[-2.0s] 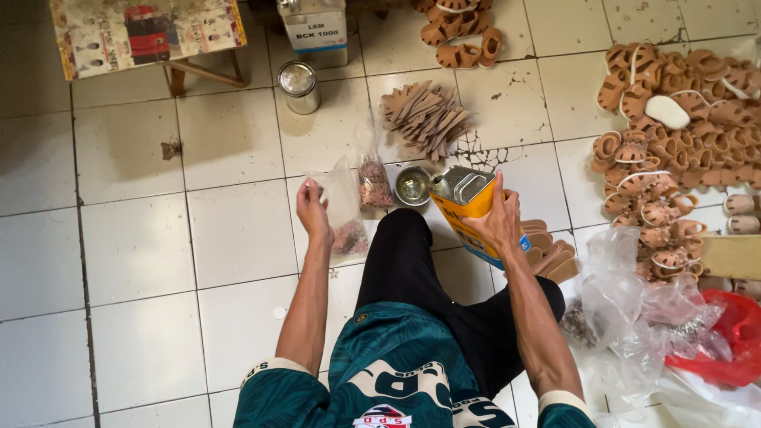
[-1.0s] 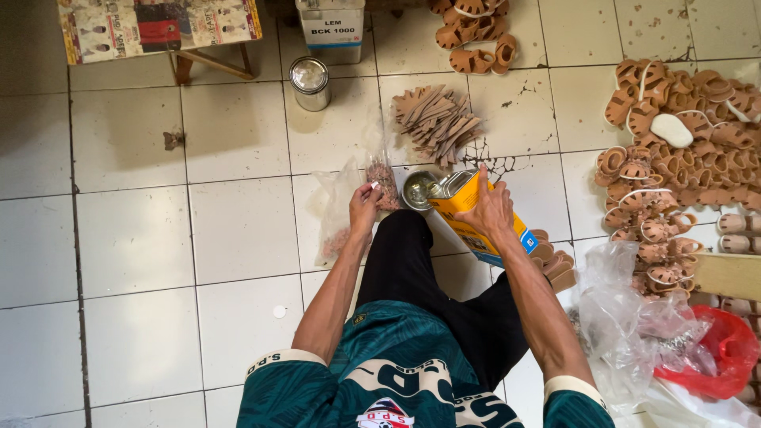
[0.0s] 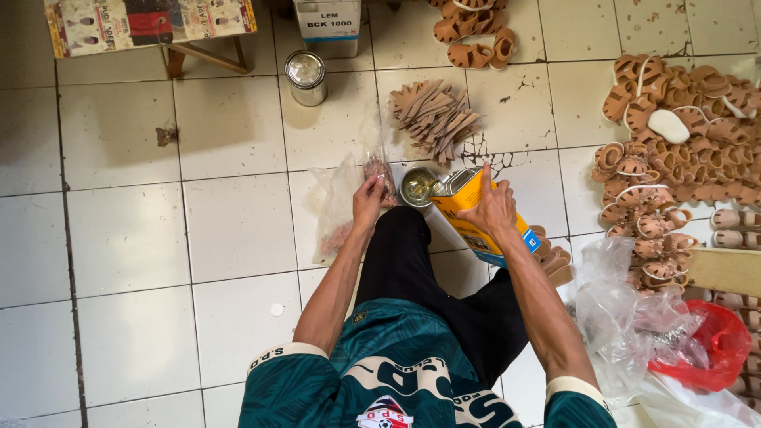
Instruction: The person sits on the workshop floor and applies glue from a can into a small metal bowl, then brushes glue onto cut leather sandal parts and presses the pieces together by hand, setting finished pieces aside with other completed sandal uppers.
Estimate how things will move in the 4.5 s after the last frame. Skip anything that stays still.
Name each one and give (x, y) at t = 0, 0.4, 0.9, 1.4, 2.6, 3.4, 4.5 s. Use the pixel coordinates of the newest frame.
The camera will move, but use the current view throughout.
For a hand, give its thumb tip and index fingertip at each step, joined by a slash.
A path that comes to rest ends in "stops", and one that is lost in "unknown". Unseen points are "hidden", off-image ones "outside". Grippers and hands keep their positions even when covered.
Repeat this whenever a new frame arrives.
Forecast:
yellow and blue glue can: (478, 214) (478, 214) (479, 217) (481, 216) (485, 224) (482, 210) (531, 246)
small white can cap: (379, 178) (395, 177) (422, 173) (442, 181) (464, 192) (461, 185) (527, 218)
small metal bowl: (419, 187) (419, 187) (419, 187) (419, 187) (419, 187) (422, 179) (451, 216)
clear bag of small copper parts: (378, 171) (378, 171) (378, 171) (378, 171) (378, 171) (377, 177) (400, 192)
left hand: (387, 168)/(386, 163) (404, 171)/(397, 164) (434, 171)/(429, 152) (448, 186)/(450, 172) (422, 190)/(420, 186) (415, 173)/(408, 179) (439, 217)/(435, 217)
right hand: (452, 216)/(485, 148) (453, 217)/(488, 152) (460, 224)/(504, 164) (458, 227)/(508, 172) (457, 235)/(518, 205) (463, 234)/(521, 192) (473, 232)/(547, 242)

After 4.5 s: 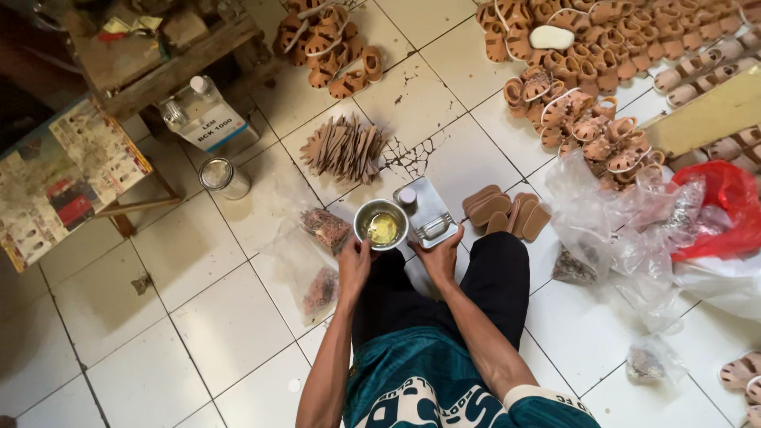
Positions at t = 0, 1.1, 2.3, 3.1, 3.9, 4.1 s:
yellow and blue glue can: (426, 216) (568, 191) hidden hidden hidden hidden
small white can cap: (407, 196) (535, 162) hidden hidden hidden hidden
small metal bowl: (380, 225) outside hidden hidden outside outside
left hand: (369, 232)/(369, 233) outside/(716, 269) outside outside outside outside
right hand: (399, 228)/(468, 201) outside unknown

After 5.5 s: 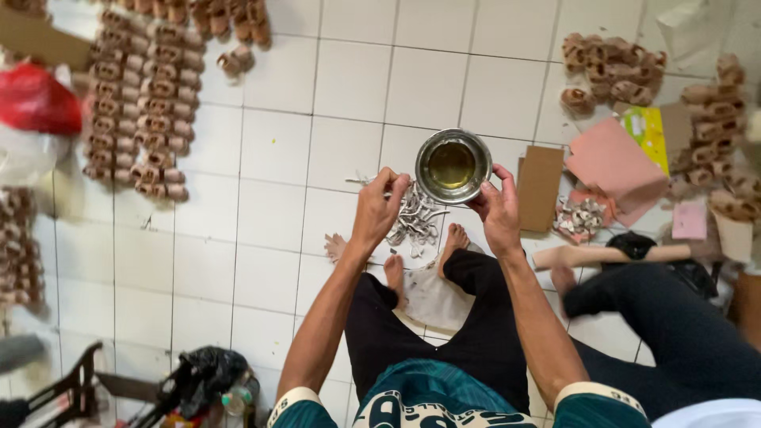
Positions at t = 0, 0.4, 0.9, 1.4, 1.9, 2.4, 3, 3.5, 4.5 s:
small metal bowl: (453, 166) (401, 189) (380, 163) (372, 159) (408, 182) (408, 178) (401, 193) (383, 189) (383, 190)
stack of tan leather cutouts: (335, 247) (335, 247) (335, 247) (335, 247) (335, 247) (335, 247) (349, 258) (368, 234) (369, 253)
tan fringed leather sandal upper: hidden hidden hidden hidden (365, 289) (365, 289) (344, 250) (367, 223) (363, 235)
left hand: (406, 175)/(400, 190) (348, 220)/(366, 223) (358, 183)/(351, 169) (368, 202)/(367, 188) (324, 268)/(314, 271) (326, 296)/(318, 302) (349, 255)/(313, 265) (374, 226)/(345, 229) (365, 236)/(340, 239)
right hand: (485, 176)/(486, 155) (439, 196)/(437, 181) (407, 154)/(402, 144) (395, 147)/(387, 136) (431, 170)/(422, 152) (430, 163)/(424, 151) (414, 184)/(409, 173) (389, 180)/(391, 169) (393, 222)/(390, 209)

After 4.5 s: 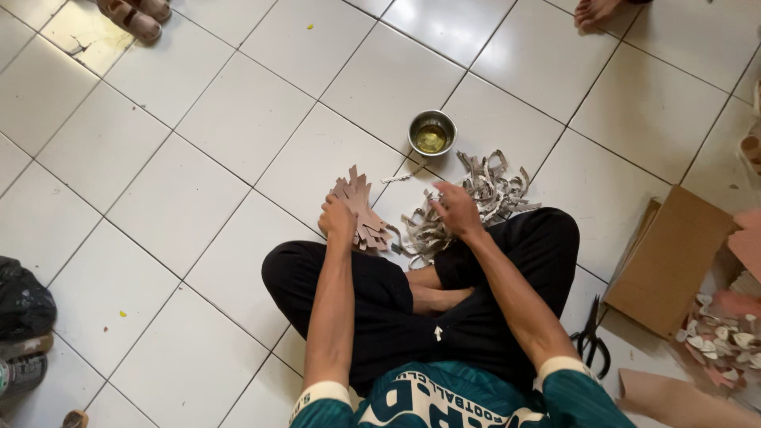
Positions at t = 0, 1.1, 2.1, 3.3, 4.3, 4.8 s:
small metal bowl: (432, 133) (433, 148) (431, 174) stops
tan fringed leather sandal upper: (359, 208) (357, 204) (373, 217) (422, 285) (426, 293) (424, 286)
left hand: (362, 205)/(322, 188) (344, 187)/(342, 186) (369, 211)/(362, 205) (416, 257)/(422, 227) (423, 263)/(430, 234) (418, 255)/(424, 225)
right hand: (419, 194)/(425, 173) (441, 158)/(452, 150) (420, 201)/(428, 180) (485, 259)/(440, 225) (481, 286)/(439, 253) (478, 287)/(436, 257)

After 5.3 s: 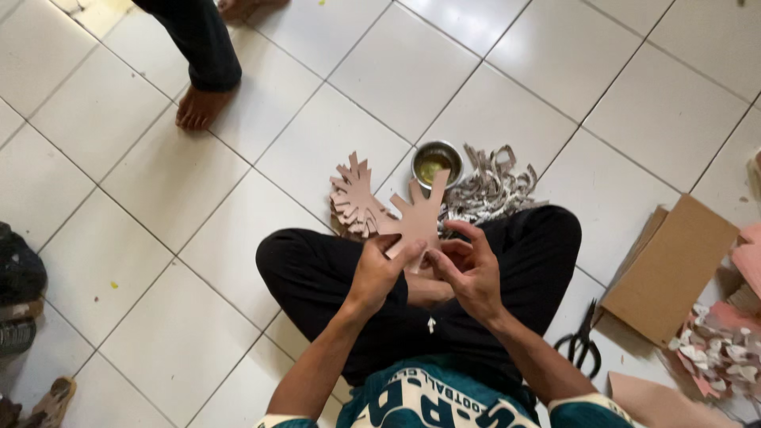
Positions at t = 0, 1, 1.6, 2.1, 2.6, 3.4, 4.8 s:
tan fringed leather sandal upper: (419, 220) (420, 227) (415, 222) (411, 207) (408, 203) (402, 199) (391, 210)
left hand: (419, 238)/(421, 225) (415, 249)/(421, 241) (412, 241)/(417, 231) (413, 239)/(411, 218) (411, 236)/(415, 218) (405, 231)/(408, 213) (384, 209)/(381, 200)
right hand: (437, 255)/(449, 222) (452, 248)/(445, 227) (449, 272)/(433, 257) (445, 250)/(431, 223) (447, 258)/(430, 245) (441, 270)/(421, 250) (513, 154)/(533, 122)

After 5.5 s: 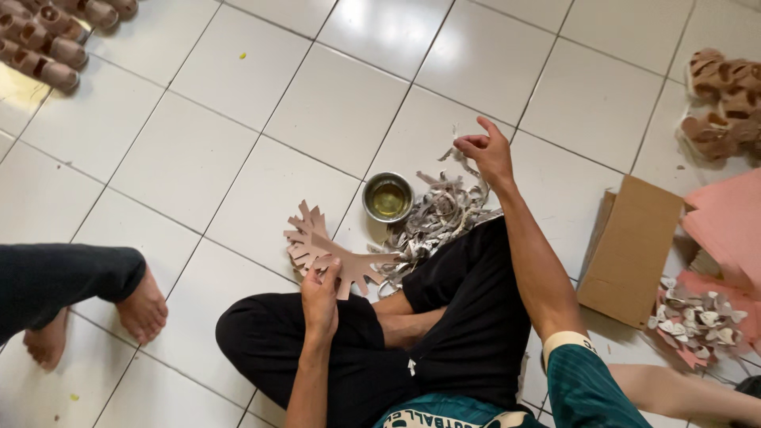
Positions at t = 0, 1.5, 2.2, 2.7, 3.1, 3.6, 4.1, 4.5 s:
tan fringed leather sandal upper: (350, 265) (378, 272) (409, 294) (386, 295) (374, 285) (400, 277) (405, 287) (398, 275)
thin grey leather strip: (453, 151) (417, 153) stops
thin grey leather strip: hidden (468, 171) (468, 171) (468, 171) (461, 158) (412, 251) (403, 257) (395, 255)
left hand: (336, 260)/(338, 253) (360, 253)/(361, 249) (397, 264)/(390, 242) (369, 265)/(362, 245) (352, 256)/(347, 240) (384, 242)/(378, 223) (395, 253)/(384, 232) (381, 243)/(377, 230)
right hand: (457, 139)/(478, 114) (453, 210)/(463, 172) (434, 260)/(454, 201) (454, 218)/(474, 175) (456, 153)/(483, 122) (419, 252)/(422, 209) (412, 267)/(417, 225) (413, 267)/(421, 221)

